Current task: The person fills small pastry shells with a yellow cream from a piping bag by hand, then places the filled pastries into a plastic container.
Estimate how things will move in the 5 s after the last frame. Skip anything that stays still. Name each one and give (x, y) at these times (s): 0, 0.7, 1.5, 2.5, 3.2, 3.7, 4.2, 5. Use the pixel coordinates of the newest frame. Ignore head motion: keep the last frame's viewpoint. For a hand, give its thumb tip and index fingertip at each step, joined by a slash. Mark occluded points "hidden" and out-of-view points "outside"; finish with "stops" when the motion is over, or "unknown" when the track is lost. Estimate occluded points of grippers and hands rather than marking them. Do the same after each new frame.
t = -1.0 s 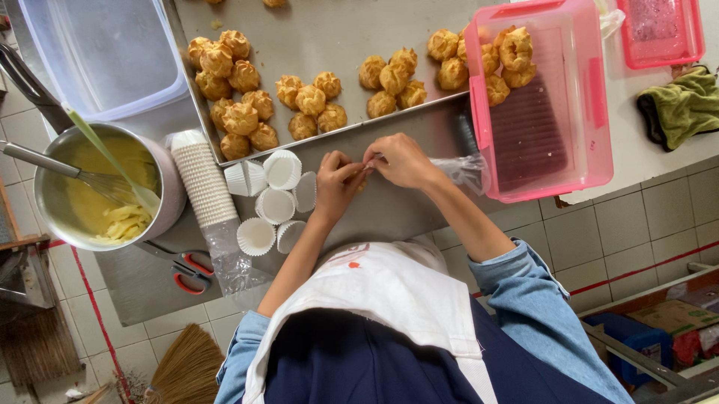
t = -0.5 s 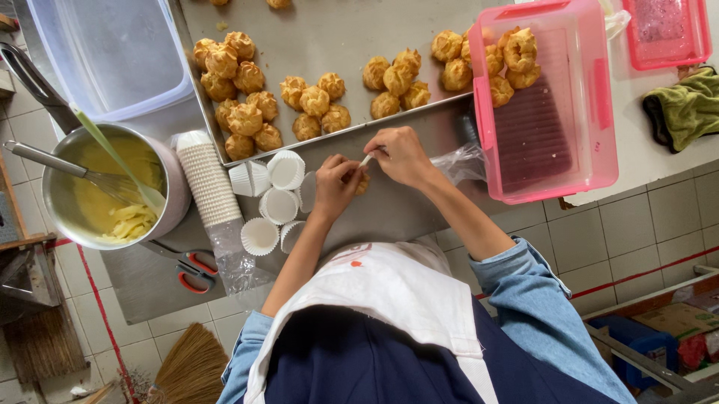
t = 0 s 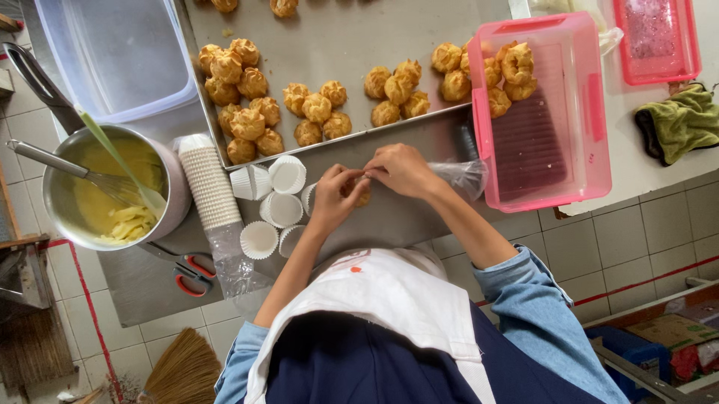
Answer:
clear plastic piping bag: (430, 172) (410, 183) (404, 194) (404, 187) (406, 181) (408, 181) (413, 188) (413, 189)
golden cream puff: (359, 195) (354, 235) stops
left hand: (366, 183)/(363, 174) (356, 226)/(358, 219) (355, 229)/(355, 221) (356, 232)/(351, 224) (352, 233)/(349, 225) (353, 235)/(349, 227) (354, 230)/(352, 213) (353, 236)/(354, 218)
right hand: (370, 174)/(368, 170) (366, 220)/(361, 217) (363, 224)/(359, 223) (357, 219)/(351, 218) (360, 215)/(352, 214) (359, 217)/(350, 210) (359, 229)/(360, 224) (376, 236)/(371, 235)

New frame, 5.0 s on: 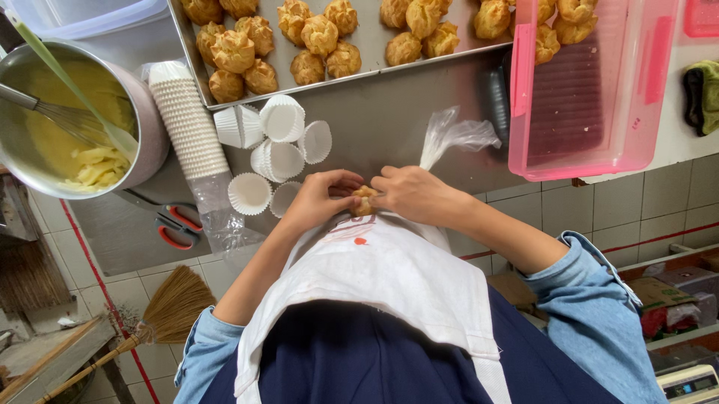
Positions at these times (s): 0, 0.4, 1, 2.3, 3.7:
clear plastic piping bag: (431, 154) (460, 133) (484, 120) (293, 205) (143, 210)
golden cream puff: (363, 201) (365, 201) outside outside outside
left hand: (358, 200)/(360, 180) (353, 206)/(366, 183) outside (278, 201)/(269, 192) (66, 252)/(63, 243)
right hand: (384, 204)/(378, 201) (412, 176)/(398, 171) (432, 146)/(423, 135) (336, 227)/(315, 149) (165, 130)/(148, 142)

